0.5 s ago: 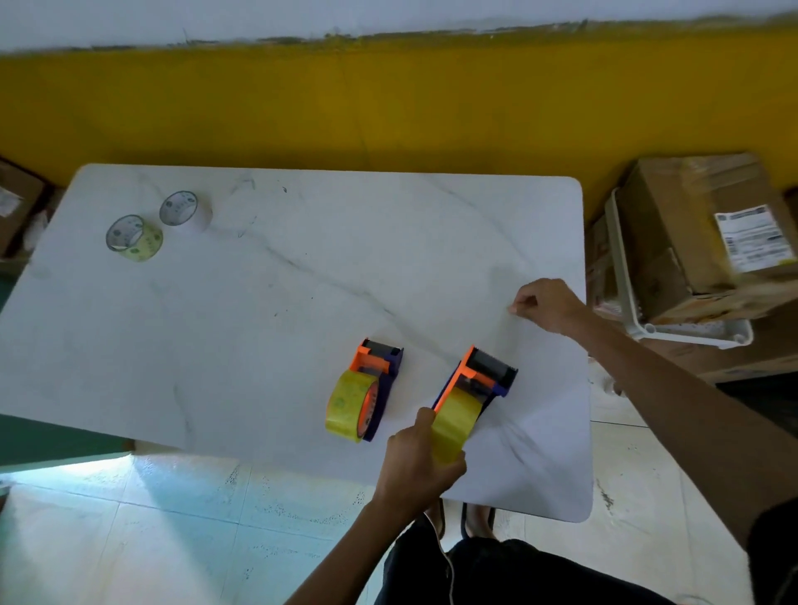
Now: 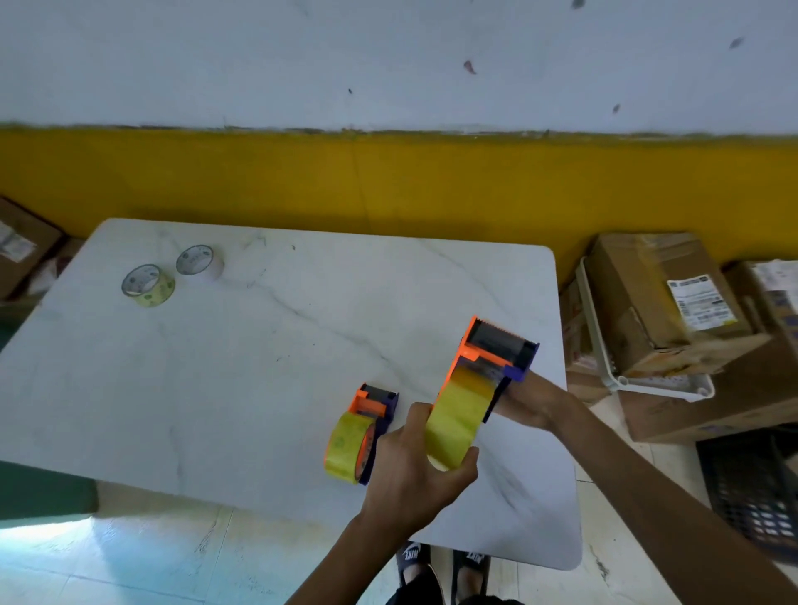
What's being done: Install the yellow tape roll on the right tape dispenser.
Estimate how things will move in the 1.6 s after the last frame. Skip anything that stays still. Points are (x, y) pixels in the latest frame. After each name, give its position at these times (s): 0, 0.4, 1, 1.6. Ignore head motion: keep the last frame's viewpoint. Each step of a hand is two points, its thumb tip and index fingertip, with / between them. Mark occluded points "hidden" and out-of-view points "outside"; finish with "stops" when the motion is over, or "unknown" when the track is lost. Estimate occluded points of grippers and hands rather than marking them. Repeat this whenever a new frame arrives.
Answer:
orange and blue tape dispenser with yellow tape: (479, 387) (476, 362) (468, 430) (468, 433)
left hand: (475, 449)/(444, 427) (497, 400)/(458, 405) (494, 428)/(463, 447) (497, 436)/(449, 437)
right hand: (482, 355)/(456, 357) (485, 388)/(457, 379) (493, 453)/(454, 461) (514, 456)/(487, 490)

